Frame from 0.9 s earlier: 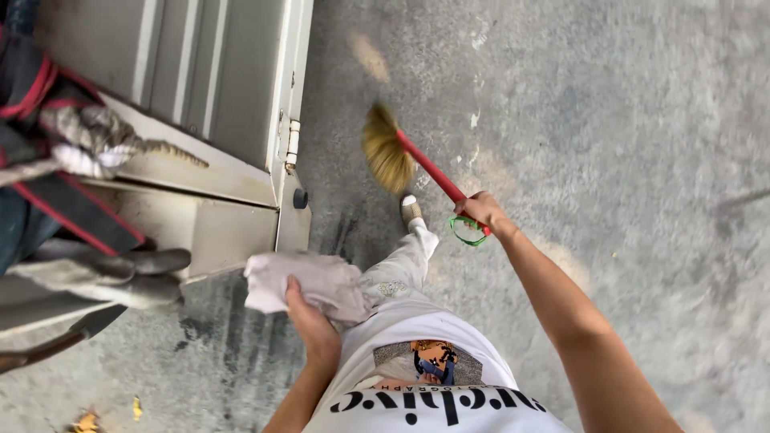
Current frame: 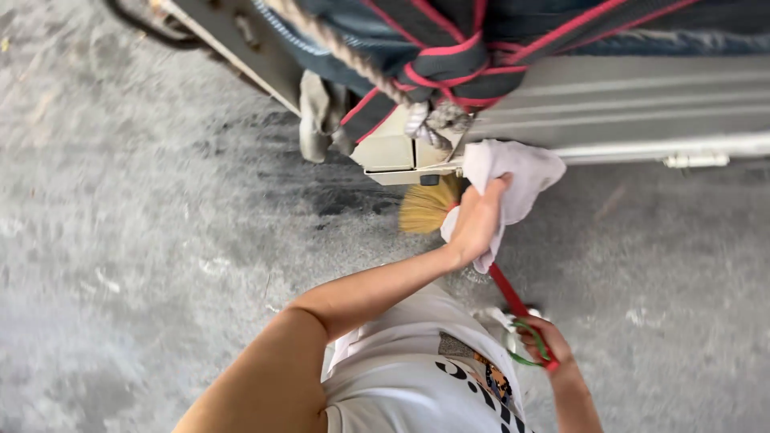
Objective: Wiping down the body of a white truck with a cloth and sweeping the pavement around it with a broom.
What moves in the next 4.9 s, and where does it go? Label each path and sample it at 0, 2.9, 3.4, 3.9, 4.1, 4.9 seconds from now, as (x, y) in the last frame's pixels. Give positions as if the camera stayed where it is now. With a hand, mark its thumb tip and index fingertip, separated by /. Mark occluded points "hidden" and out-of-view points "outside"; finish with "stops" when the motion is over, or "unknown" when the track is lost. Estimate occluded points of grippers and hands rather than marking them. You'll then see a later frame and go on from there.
straw broom with red handle: (493, 269) outside outside outside outside outside
pale pink cloth: (508, 183) outside outside outside outside outside
left hand: (504, 177)/(513, 189) outside unknown
right hand: (520, 318)/(511, 319) outside unknown

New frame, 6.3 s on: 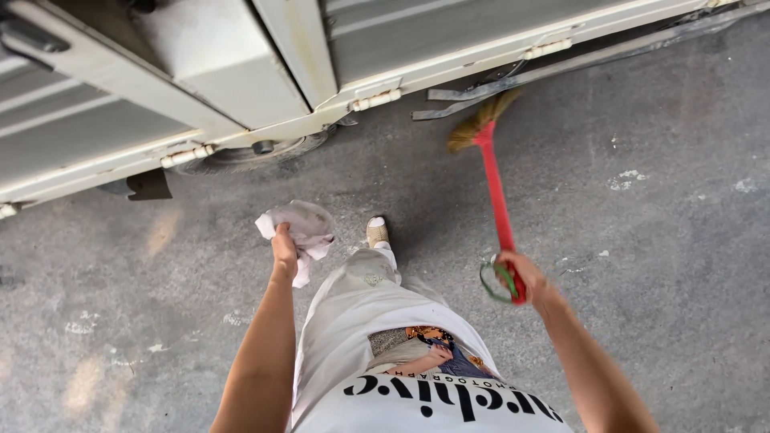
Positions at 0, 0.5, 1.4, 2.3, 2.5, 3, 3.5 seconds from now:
straw broom with red handle: (494, 186) (426, 192) (536, 150) (656, 101) (624, 135) (679, 100) outside
pale pink cloth: (300, 233) (312, 243) (474, 199) (551, 289) (575, 270) (610, 279) (666, 172)
left hand: (291, 215)/(293, 224) (305, 221)/(305, 233) (472, 188)/(455, 200) (539, 290)/(529, 295) (570, 273)/(551, 281) (603, 271)/(587, 278) (673, 155)/(643, 173)
right hand: (494, 258)/(500, 262) (485, 238)/(488, 241) (611, 195)/(627, 192) (722, 117)/(730, 119) (695, 150)/(700, 149) (734, 119)/(738, 123) outside

